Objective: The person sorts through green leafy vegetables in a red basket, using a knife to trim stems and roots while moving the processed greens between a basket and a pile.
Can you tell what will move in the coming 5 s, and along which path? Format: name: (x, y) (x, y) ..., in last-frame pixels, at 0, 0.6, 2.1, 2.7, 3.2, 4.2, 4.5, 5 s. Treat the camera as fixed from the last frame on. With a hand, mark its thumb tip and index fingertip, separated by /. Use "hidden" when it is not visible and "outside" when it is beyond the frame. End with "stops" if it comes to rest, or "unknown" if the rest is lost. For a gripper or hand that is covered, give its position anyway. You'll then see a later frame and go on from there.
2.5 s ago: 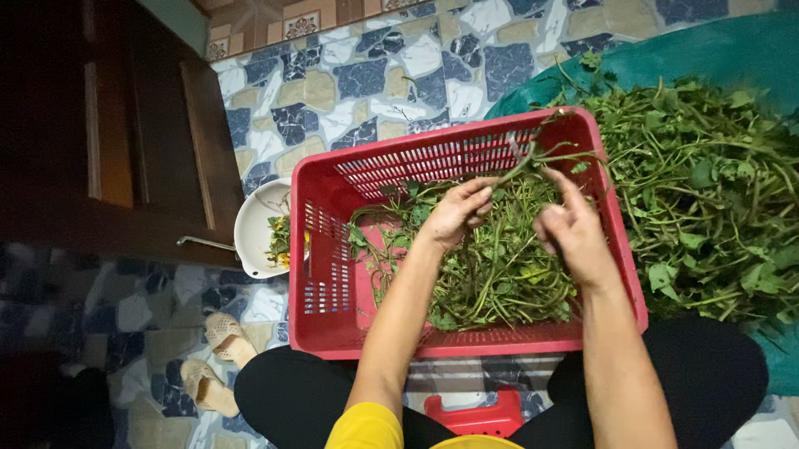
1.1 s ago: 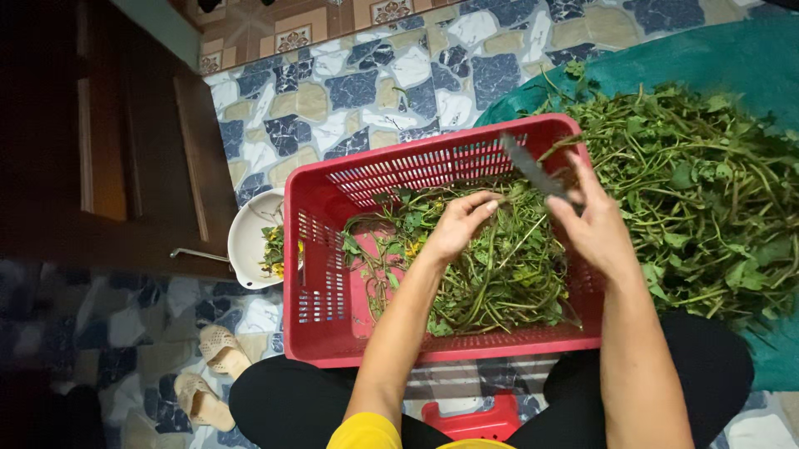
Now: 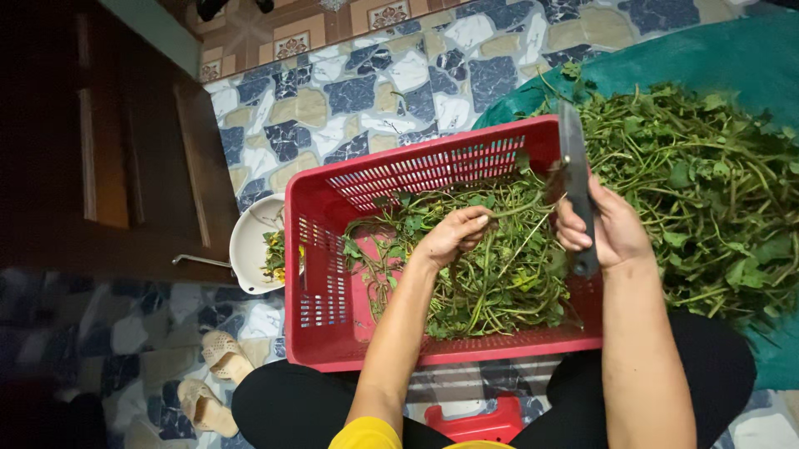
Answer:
black-handled knife: (577, 187) (504, 217) (559, 169) (520, 198) (540, 207) (535, 210) (524, 226) (525, 226)
branching green vine stem: (522, 208) (488, 203) hidden hidden hidden hidden hidden hidden
long thick green vine stem: hidden hidden (527, 146) (541, 201) (524, 211) (506, 208) (498, 209) (495, 204)
left hand: (485, 219)/(492, 221) (466, 204)/(472, 213) (501, 172)/(517, 179) (492, 216)/(499, 215) (475, 211)/(478, 210) (469, 205)/(473, 217) (468, 208)/(471, 215) (481, 218)/(464, 210)
right hand: (595, 174)/(559, 169) (528, 230)/(528, 192) (584, 188)/(578, 134) (536, 212)/(542, 201) (549, 214)/(538, 209) (544, 213)/(529, 189) (533, 218)/(512, 203) (537, 216)/(516, 218)

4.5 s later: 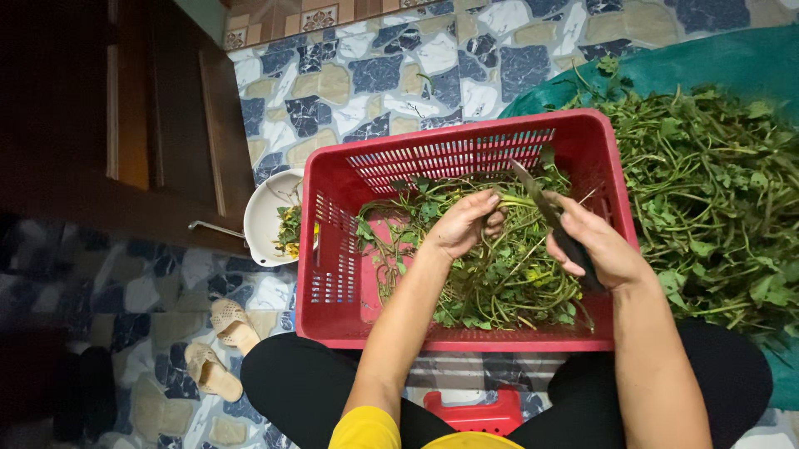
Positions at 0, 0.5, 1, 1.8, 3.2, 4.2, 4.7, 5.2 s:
black-handled knife: (553, 222) (553, 222) (565, 211) (568, 205) (573, 206) (586, 182) (572, 206) (734, 131)
long thick green vine stem: (527, 202) (524, 197) (534, 183) (542, 184) (548, 198) (594, 182) (570, 195) hidden
left hand: (494, 199)/(496, 206) (508, 210)/(491, 200) (516, 225)/(521, 222) (537, 236)/(536, 241) (533, 204)/(533, 201) (487, 167)/(496, 176) (525, 198)/(518, 180) (535, 214)/(546, 220)
right hand: (564, 215)/(541, 197) (568, 212)/(544, 213) (573, 203)/(553, 200) (571, 201)/(561, 199) (582, 196)/(570, 206) (589, 192)/(589, 180) (583, 212)/(570, 193) (715, 165)/(797, 151)

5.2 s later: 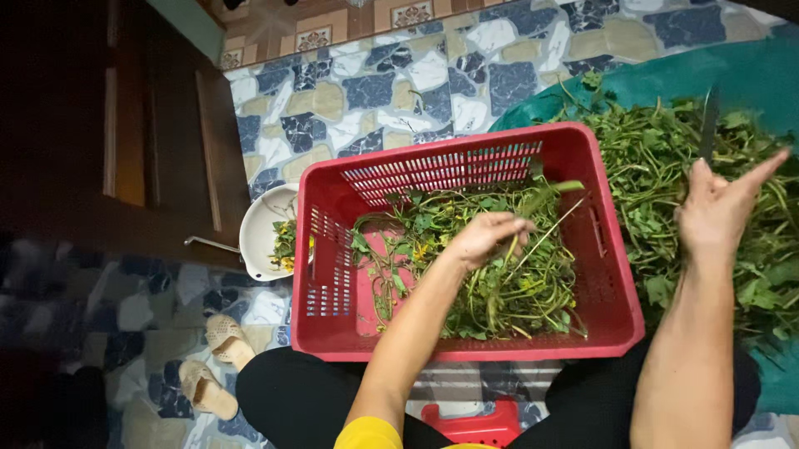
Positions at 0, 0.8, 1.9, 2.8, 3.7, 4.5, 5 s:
black-handled knife: (705, 143) (562, 188) (555, 208) (533, 206) (526, 209) (663, 169) (585, 180)
leafy green vine stem: (534, 207) (526, 216) (548, 201) (554, 210) (497, 212) hidden hidden
left hand: (524, 225)/(535, 231) (508, 231)/(518, 234) (506, 231)/(514, 231) (517, 225)/(524, 232) (471, 181)/(479, 182) (485, 266)/(475, 261) (483, 202)/(484, 197)
right hand: (691, 176)/(765, 162) (577, 207)/(567, 197) (560, 204)/(552, 208) (550, 221)/(552, 210) (530, 223)/(528, 194) (653, 191)/(718, 181) (585, 205)/(592, 174)

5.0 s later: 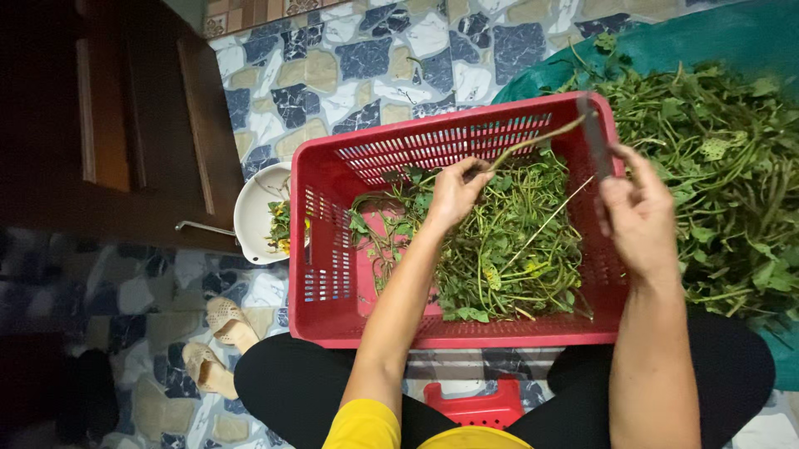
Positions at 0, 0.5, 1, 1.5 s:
black-handled knife: (601, 153) (588, 161) (551, 185) (720, 112)
curved bare green stem: (524, 143) (555, 166) (539, 178) (552, 172)
left hand: (489, 177)/(490, 172) (514, 193)/(520, 191) (513, 190)/(523, 184) (514, 189)/(521, 199)
right hand: (600, 181)/(608, 146) (598, 185)/(615, 158) (573, 203)/(578, 172) (707, 136)/(785, 119)

